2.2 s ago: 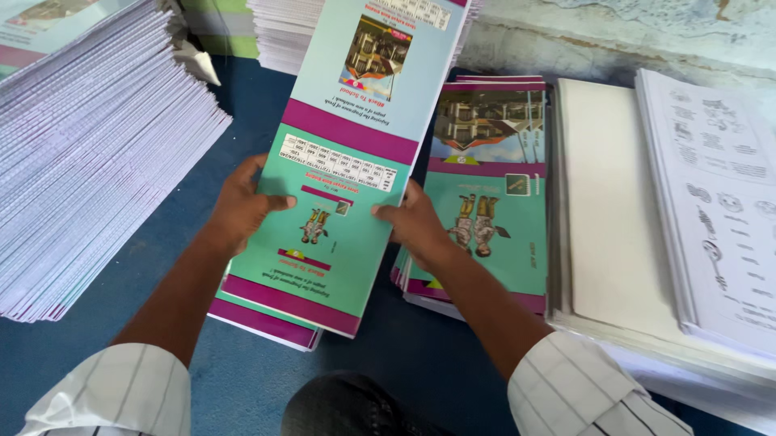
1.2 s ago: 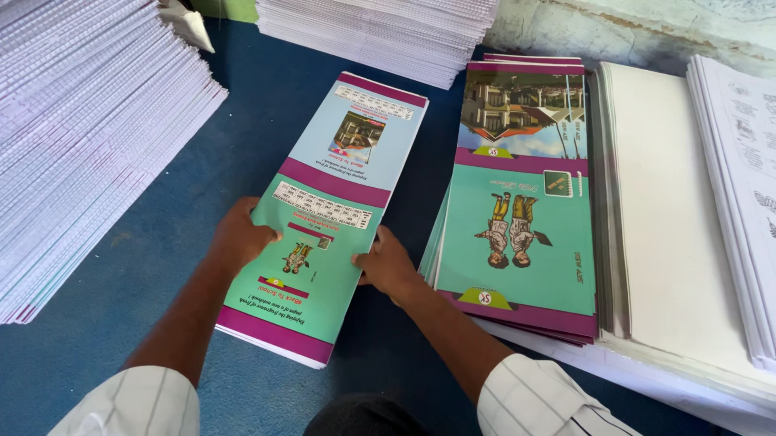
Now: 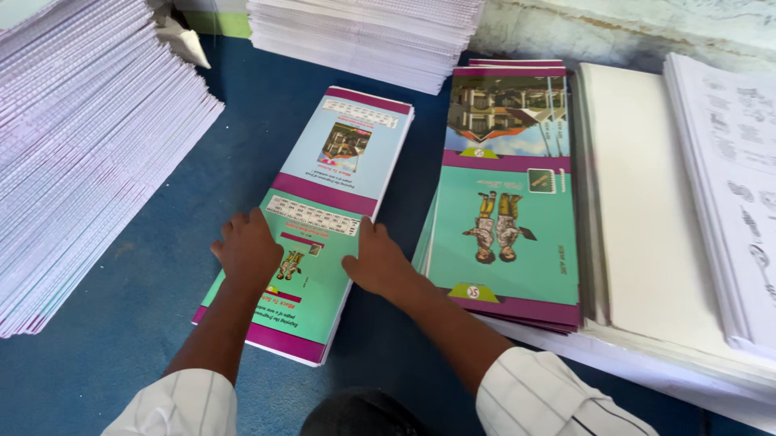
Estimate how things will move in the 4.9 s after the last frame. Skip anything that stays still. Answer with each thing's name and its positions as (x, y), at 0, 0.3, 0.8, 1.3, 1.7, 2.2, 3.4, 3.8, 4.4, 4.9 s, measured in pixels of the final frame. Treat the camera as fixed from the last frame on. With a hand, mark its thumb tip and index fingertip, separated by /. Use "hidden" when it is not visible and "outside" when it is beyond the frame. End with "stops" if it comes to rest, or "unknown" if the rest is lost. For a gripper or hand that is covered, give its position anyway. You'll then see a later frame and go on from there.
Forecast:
green and purple folded notebook cover: (503, 167) (503, 167) (503, 167) (503, 167) (503, 179) (511, 181) (504, 194) (520, 196) (543, 199) (541, 199)
left hand: (268, 246)/(258, 222) (303, 244)/(290, 202) (430, 266)/(427, 245) (431, 284)/(425, 268) (437, 281)/(435, 265) (450, 273)/(454, 261) (510, 302)/(487, 279) (505, 301)/(494, 282) (516, 309)/(499, 297) (525, 317)/(527, 322)
right hand: (350, 262)/(367, 226) (391, 235)/(398, 200) (496, 273)/(513, 253) (497, 299)/(515, 270) (496, 298)/(514, 268) (497, 294)/(514, 275) (600, 287)/(584, 282) (631, 316)/(614, 323) (641, 327)/(613, 336) (646, 333)/(610, 337)

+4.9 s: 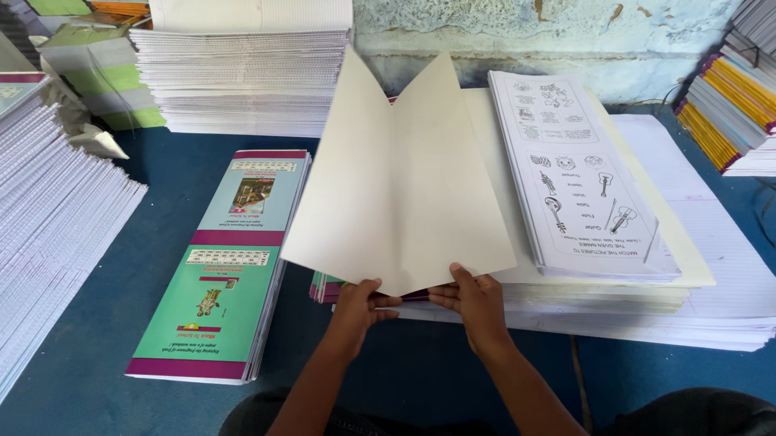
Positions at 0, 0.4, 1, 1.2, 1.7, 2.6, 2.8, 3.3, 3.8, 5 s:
folded white pages with printed drawings: (566, 161) (566, 161) (566, 161) (566, 161) (566, 161) (566, 161) (566, 161) (567, 162) (556, 168) (549, 169)
left hand: (377, 277)/(388, 284) (373, 269)/(388, 279) (383, 275)/(386, 282) (391, 283)/(392, 288) (396, 285)/(396, 288) (399, 288)/(399, 294) stops
right hand: (454, 263)/(441, 276) (456, 263)/(440, 275) (455, 268)/(443, 278) (456, 270)/(442, 289) (475, 258)/(472, 287) (535, 245)/(555, 231) (541, 242)/(555, 232) (557, 237)/(559, 217) (530, 234)/(539, 235) (589, 238)/(614, 245)

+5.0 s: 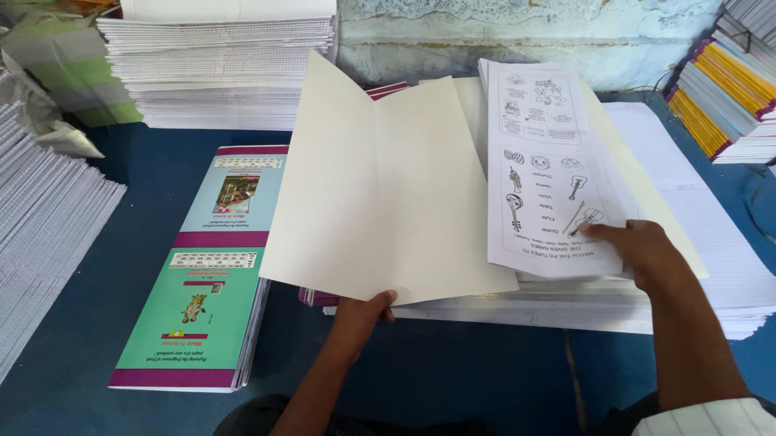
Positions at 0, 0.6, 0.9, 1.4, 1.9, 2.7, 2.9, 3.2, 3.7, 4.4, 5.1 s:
green and purple folded notebook cover: (386, 194) (385, 195) (386, 194) (387, 193) (379, 192) (365, 191) (365, 192) (363, 192) (365, 189) (419, 176) (419, 178)
folded white pages with printed drawings: (542, 161) (531, 156) (526, 155) (509, 155) (470, 168) (435, 177) (432, 178) (432, 179) (428, 182) (467, 180) (469, 183)
left hand: (393, 292)/(391, 299) (390, 297)/(386, 308) (391, 295)/(387, 307) (391, 293)/(389, 300) (391, 292)/(390, 297) (387, 305)/(391, 294) (386, 306)/(391, 294) (382, 310)/(389, 289) (376, 278)/(393, 278) stops
right hand: (584, 234)/(609, 240) (571, 221)/(574, 212) (562, 224)/(567, 214) (550, 225)/(552, 208) (518, 235)/(517, 214) (481, 239)/(481, 223) (480, 239)/(483, 224) (478, 237)/(480, 220) (472, 241)/(471, 227) (476, 254)/(472, 221) (480, 282)/(474, 245)

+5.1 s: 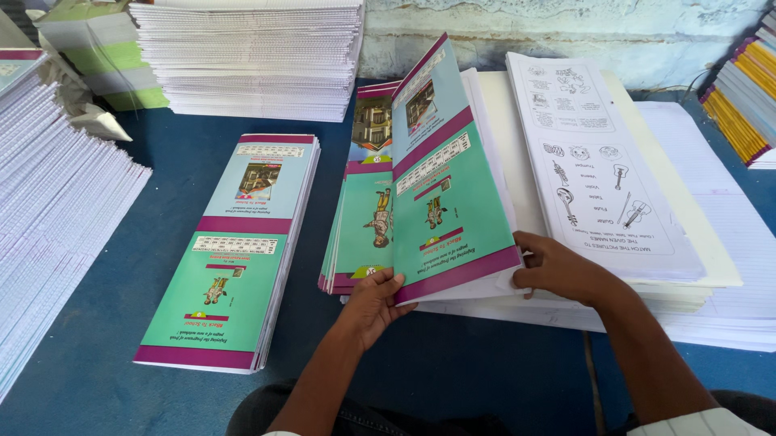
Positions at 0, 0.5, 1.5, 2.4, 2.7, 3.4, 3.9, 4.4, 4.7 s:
green and purple folded notebook cover: (446, 172) (447, 170) (448, 175) (449, 180) (441, 181) (426, 148) (427, 149) (429, 210) (434, 216)
left hand: (401, 272)/(411, 271) (402, 273)/(411, 271) (409, 275)/(412, 274) (411, 280)/(416, 275) (402, 254)/(412, 255) (386, 160)/(395, 165) (398, 177)/(390, 155) (395, 221)/(390, 209) (382, 214)/(381, 213)
right hand: (504, 279)/(498, 242) (489, 298)/(501, 257) (530, 252)/(519, 259) (501, 255)/(499, 239) (503, 256)/(500, 235) (517, 254)/(503, 226) (508, 278)/(499, 245) (502, 272)/(493, 248) (509, 282)/(496, 250)

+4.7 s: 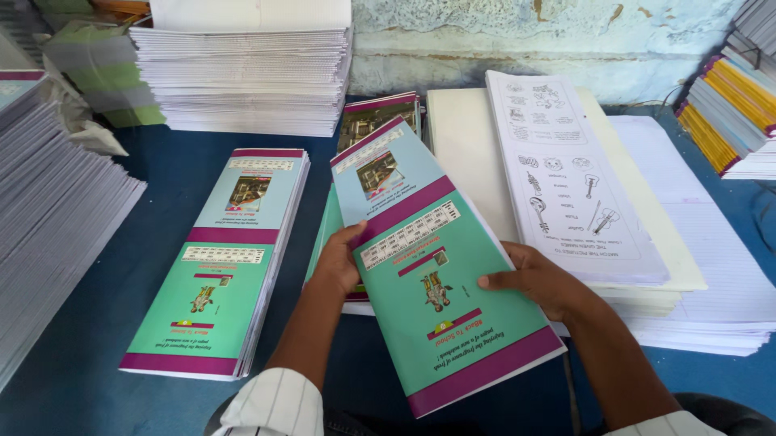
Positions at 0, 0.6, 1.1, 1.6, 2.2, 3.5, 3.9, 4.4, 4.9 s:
green and purple folded notebook cover: (412, 224) (405, 194) (412, 211) (438, 211) (445, 218) (440, 222) (435, 222) (437, 220) (409, 219)
left hand: (363, 222)/(364, 222) (357, 198)/(351, 160) (365, 205)/(360, 182) (395, 231)/(394, 218) (404, 252)/(401, 238) (401, 272)/(391, 249) (394, 293)/(389, 274) (391, 297)/(387, 283) (364, 268)/(359, 247)
right hand: (481, 285)/(472, 256) (478, 286)/(469, 261) (468, 288)/(465, 274) (477, 274)/(475, 263) (476, 280)/(476, 263) (478, 279)/(475, 260) (485, 284)/(475, 267) (487, 285)/(480, 276) (466, 275)/(461, 262)

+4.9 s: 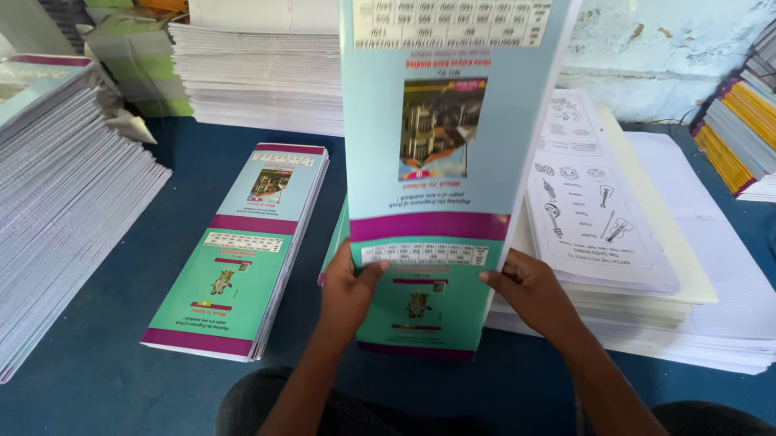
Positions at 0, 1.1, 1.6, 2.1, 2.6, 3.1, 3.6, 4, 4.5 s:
green and purple folded notebook cover: (430, 218) (242, 150) (220, 189) (234, 216) (239, 219) (242, 222) stops
left hand: (387, 261)/(383, 241) (197, 178)/(188, 159) (183, 214)/(177, 198) (201, 240)/(190, 224) (206, 243)/(200, 228) (210, 248)/(210, 228) (215, 232)/(218, 212) (285, 230)/(288, 217) (325, 257)/(322, 248)
right hand: (483, 274)/(478, 262) (285, 242)/(285, 210) (248, 265)/(249, 235) (253, 278)/(255, 253) (254, 275)/(258, 258) (255, 277)/(265, 259) (262, 264)/(282, 222) (312, 254)/(315, 225) (364, 283)/(373, 253)

